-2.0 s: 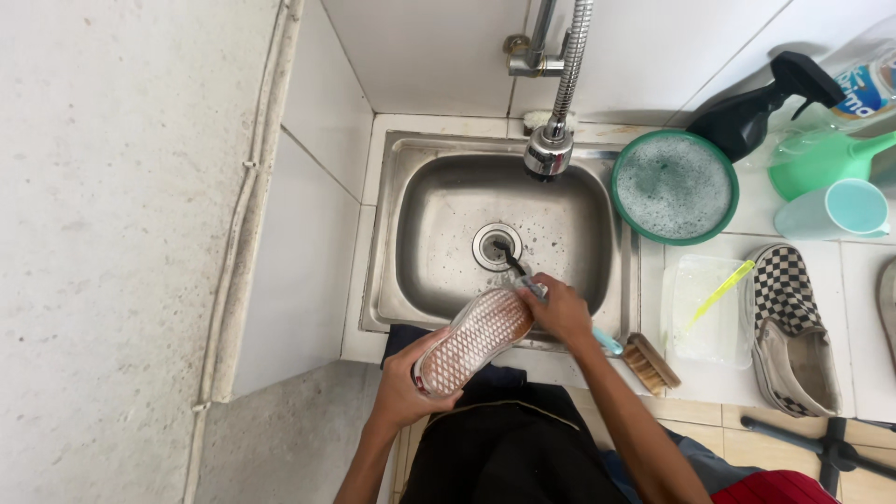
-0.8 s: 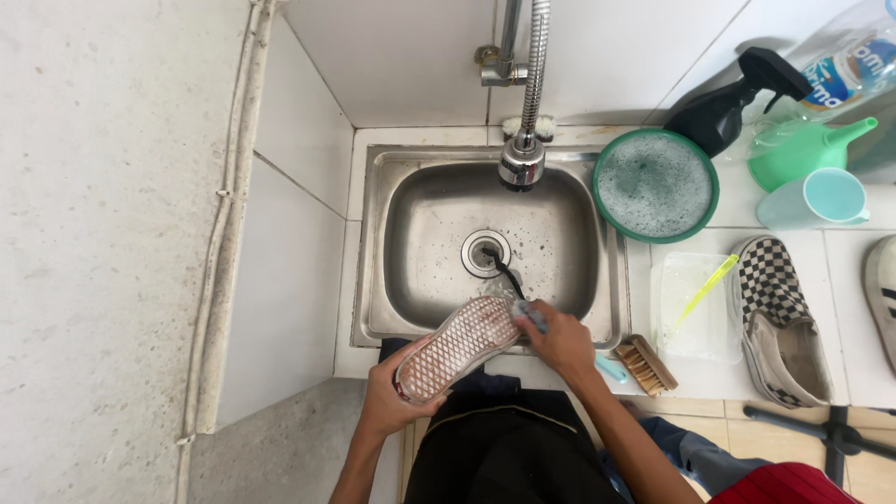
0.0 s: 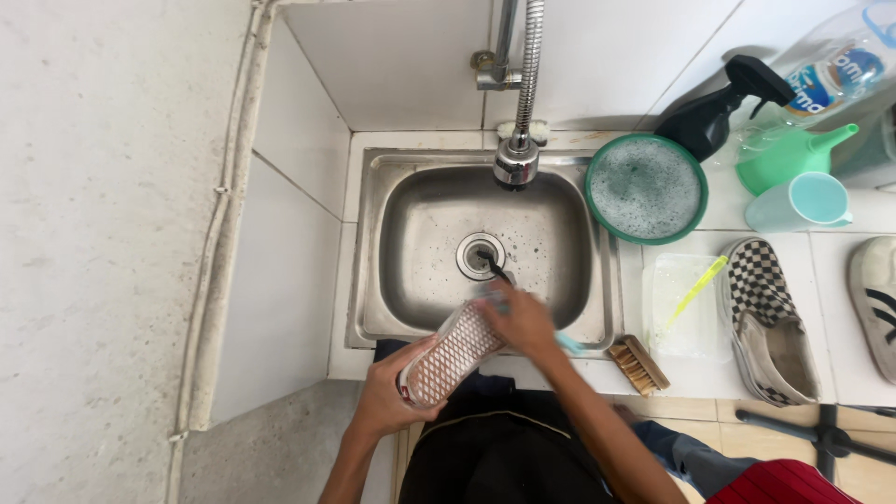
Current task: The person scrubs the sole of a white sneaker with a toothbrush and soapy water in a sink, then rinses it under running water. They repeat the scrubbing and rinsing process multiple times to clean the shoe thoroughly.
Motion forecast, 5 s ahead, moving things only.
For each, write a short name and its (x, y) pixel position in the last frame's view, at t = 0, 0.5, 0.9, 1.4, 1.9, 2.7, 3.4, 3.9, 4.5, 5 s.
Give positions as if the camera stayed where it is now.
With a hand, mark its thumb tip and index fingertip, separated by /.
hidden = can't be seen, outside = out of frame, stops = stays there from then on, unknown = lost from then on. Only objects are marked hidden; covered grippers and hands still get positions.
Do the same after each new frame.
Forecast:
sneaker with brown waffle sole: (451, 354) (453, 350) (445, 345) (444, 347) (446, 348) (456, 335) (479, 313) (491, 308) (494, 304) (489, 320)
light blue long-handled brush: (536, 322) (571, 331) (554, 322) (548, 354) (539, 317) (559, 309) (572, 284) stops
black toothbrush: (496, 269) (496, 269) (496, 269) (496, 269) (496, 269) (496, 269) (503, 248) (631, 214) (541, 266) (538, 264)
left hand: (447, 405)/(435, 338) (440, 401)/(422, 340) (434, 397)/(417, 334) (435, 398)/(414, 339) (438, 398)/(421, 335) (459, 381)/(436, 320) (481, 352)/(473, 289) (484, 346)/(488, 288) (479, 320)/(488, 280) (462, 355)/(471, 309)
right hand: (476, 295)/(480, 290) (509, 296)/(522, 295) (494, 296)/(504, 288) (486, 329)/(491, 316) (473, 280)/(483, 281) (504, 290)/(512, 280) (503, 255)/(498, 247) (627, 225)/(623, 218) (524, 252)/(530, 280) (523, 248)/(523, 267)

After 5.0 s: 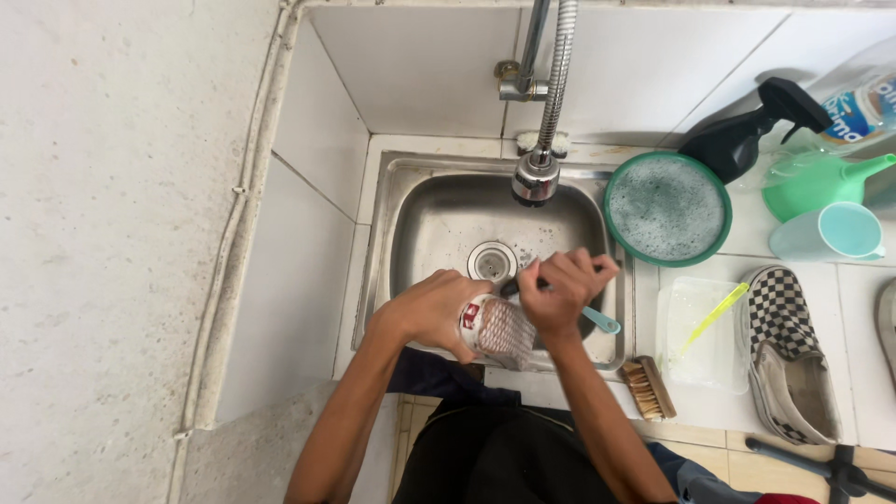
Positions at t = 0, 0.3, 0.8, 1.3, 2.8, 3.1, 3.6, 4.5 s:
sneaker with brown waffle sole: (498, 332) (497, 325) (483, 325) (468, 316) (478, 321) (477, 323) (471, 322) (468, 324)
black toothbrush: (553, 280) (559, 281) (536, 306) (520, 319) (532, 287) (536, 280) (529, 287) (526, 306)
left hand: (469, 366)/(482, 319) (468, 359)/(479, 314) (464, 361)/(481, 318) (459, 359)/(478, 305) (446, 354)/(469, 297) (444, 360)/(473, 295) (438, 355)/(463, 301) (443, 361)/(470, 305)
right hand: (538, 261)/(536, 279) (536, 268)/(536, 288) (517, 290)/(521, 318) (489, 306)/(493, 333) (524, 276)/(524, 299) (529, 270)/(530, 295) (512, 285)/(515, 307) (511, 297)/(515, 320)

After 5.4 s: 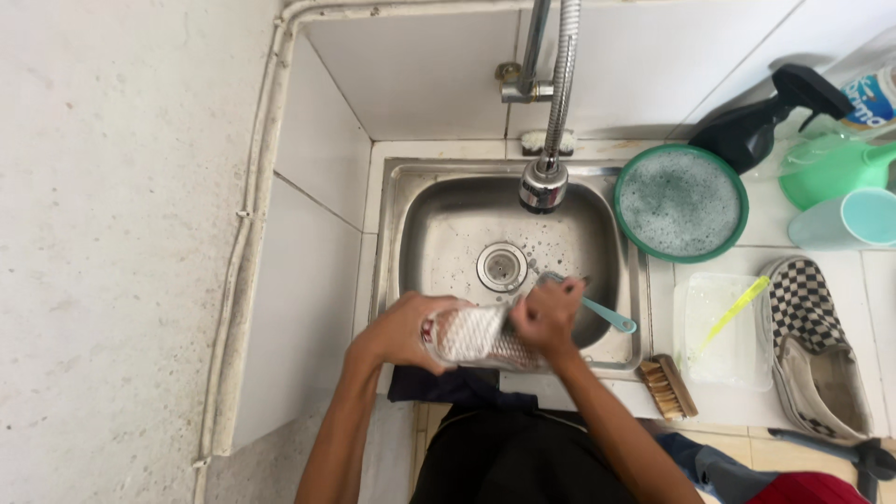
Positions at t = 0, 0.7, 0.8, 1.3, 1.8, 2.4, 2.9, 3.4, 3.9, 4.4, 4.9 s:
sneaker with brown waffle sole: (483, 336) (485, 339) (481, 339) (470, 346) (476, 351) (476, 352) (473, 356) (469, 357) (467, 360) (475, 367) (475, 366)
black toothbrush: (546, 304) (555, 296) (557, 297) (529, 342) (550, 330) (564, 329) (579, 313) (555, 345) (553, 360) (592, 330) (592, 330)
left hand: (450, 381)/(469, 318) (457, 383)/(470, 318) (460, 385)/(468, 315) (447, 374)/(456, 321) (443, 374)/(452, 324) (441, 373)/(447, 324) (436, 371)/(442, 322) (434, 376)/(439, 328) (431, 375)/(436, 327) (432, 392)/(441, 337) (433, 399)/(440, 344)
right hand: (524, 295)/(530, 316) (542, 286)/(543, 304) (544, 286)/(548, 306) (503, 338)/(516, 361) (533, 315)/(540, 334) (544, 317)/(547, 334) (555, 304)/(561, 322) (531, 344)/(540, 356) (525, 356)/(537, 369) (565, 326)/(577, 344) (563, 328)/(575, 345)

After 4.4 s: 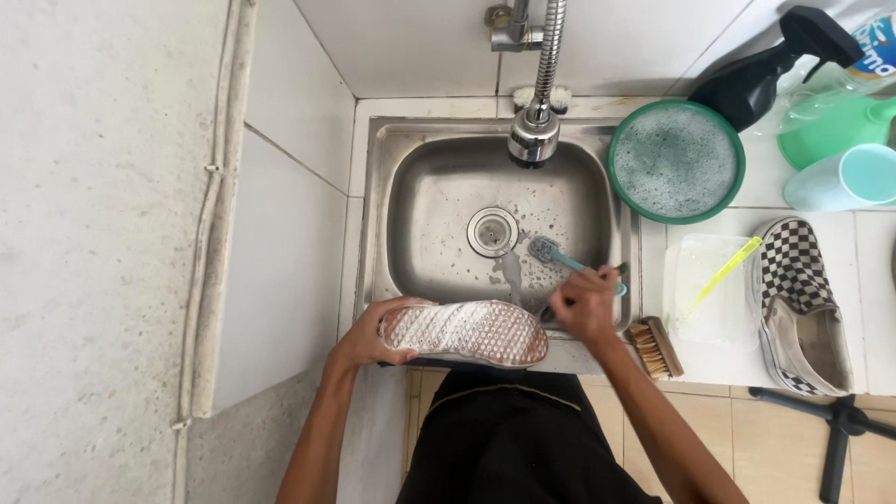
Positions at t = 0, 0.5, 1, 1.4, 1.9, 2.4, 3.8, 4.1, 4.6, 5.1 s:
sneaker with brown waffle sole: (463, 332) (463, 331) (462, 334) (462, 335) (466, 328) (469, 295) (474, 292) (475, 292) (472, 297) (468, 301)
black toothbrush: (582, 294) (582, 295) (569, 316) (574, 311) (609, 260) (505, 303) (482, 316) (484, 310) (519, 330) (492, 300)
left hand: (420, 357)/(429, 302) (421, 363)/(428, 309) (422, 368)/(429, 313) (423, 368)/(428, 314) (440, 358)/(436, 303) (488, 338)/(462, 281) (468, 353)/(458, 298) (469, 352)/(455, 306) (460, 356)/(456, 293) (457, 354)/(449, 292)
right hand: (555, 291)/(566, 309) (553, 293)/(564, 310) (549, 312)/(559, 329) (547, 308)/(563, 323) (582, 247)/(587, 269) (492, 296)/(475, 279) (466, 313)/(450, 306) (468, 306)/(454, 298) (499, 328)/(491, 323) (474, 293)/(465, 282)

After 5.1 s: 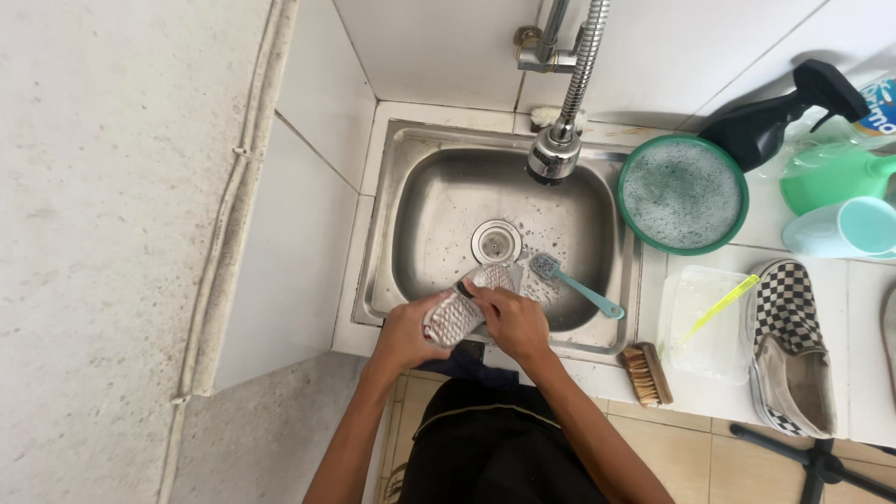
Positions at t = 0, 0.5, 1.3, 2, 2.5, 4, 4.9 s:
sneaker with brown waffle sole: (469, 305) (472, 299) (467, 297) (446, 331) (442, 335) (444, 343) (443, 344)
black toothbrush: (493, 307) (521, 327) (525, 299) (498, 310) (528, 337) (535, 322) (527, 298)
left hand: (454, 357)/(451, 295) (456, 351)/(451, 290) (448, 349)/(449, 286) (433, 381)/(432, 317) (420, 396)/(418, 333) (421, 405)/(417, 349) (422, 408)/(413, 352)
right hand: (476, 298)/(468, 286) (504, 322)/(497, 313) (510, 298)/(498, 288) (484, 307)/(474, 287) (511, 333)/(502, 314) (517, 321)/(511, 304) (508, 298)/(502, 281)

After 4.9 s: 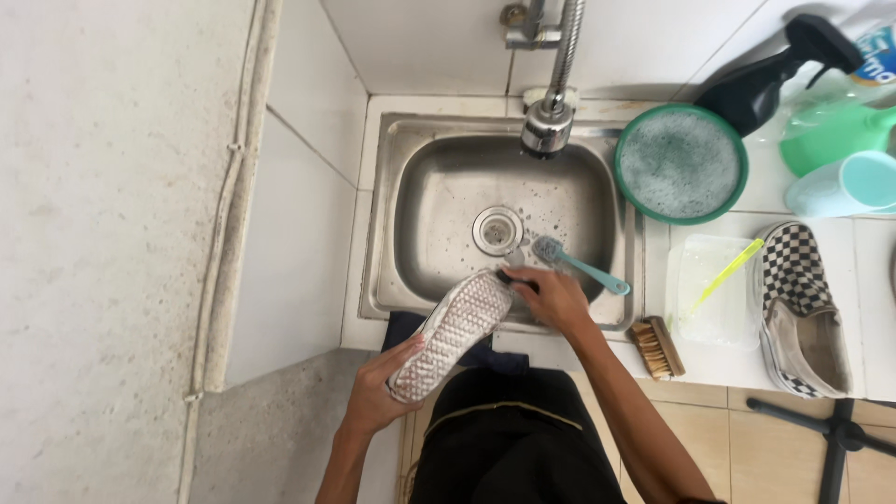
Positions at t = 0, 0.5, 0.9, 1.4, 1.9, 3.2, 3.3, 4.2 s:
sneaker with brown waffle sole: (451, 335) (451, 333) (442, 340) (447, 337) (447, 349) (447, 347) (442, 346) (452, 369)
black toothbrush: (532, 286) (530, 273) (504, 305) (487, 326) (500, 306) (516, 298) (499, 325) (517, 264)
left hand: (434, 400)/(422, 344) (430, 397)/(416, 343) (451, 398)/(421, 329) (463, 398)/(435, 331) (470, 390)/(435, 336) (467, 391)/(427, 337) (460, 395)/(419, 340) (461, 440)/(422, 373)
right hand: (512, 287)/(506, 270) (511, 275)/(503, 257) (469, 305)/(476, 321) (448, 330)/(460, 348) (474, 305)/(485, 328) (491, 292)/(498, 310) (475, 324)/(479, 348) (496, 262)/(507, 283)

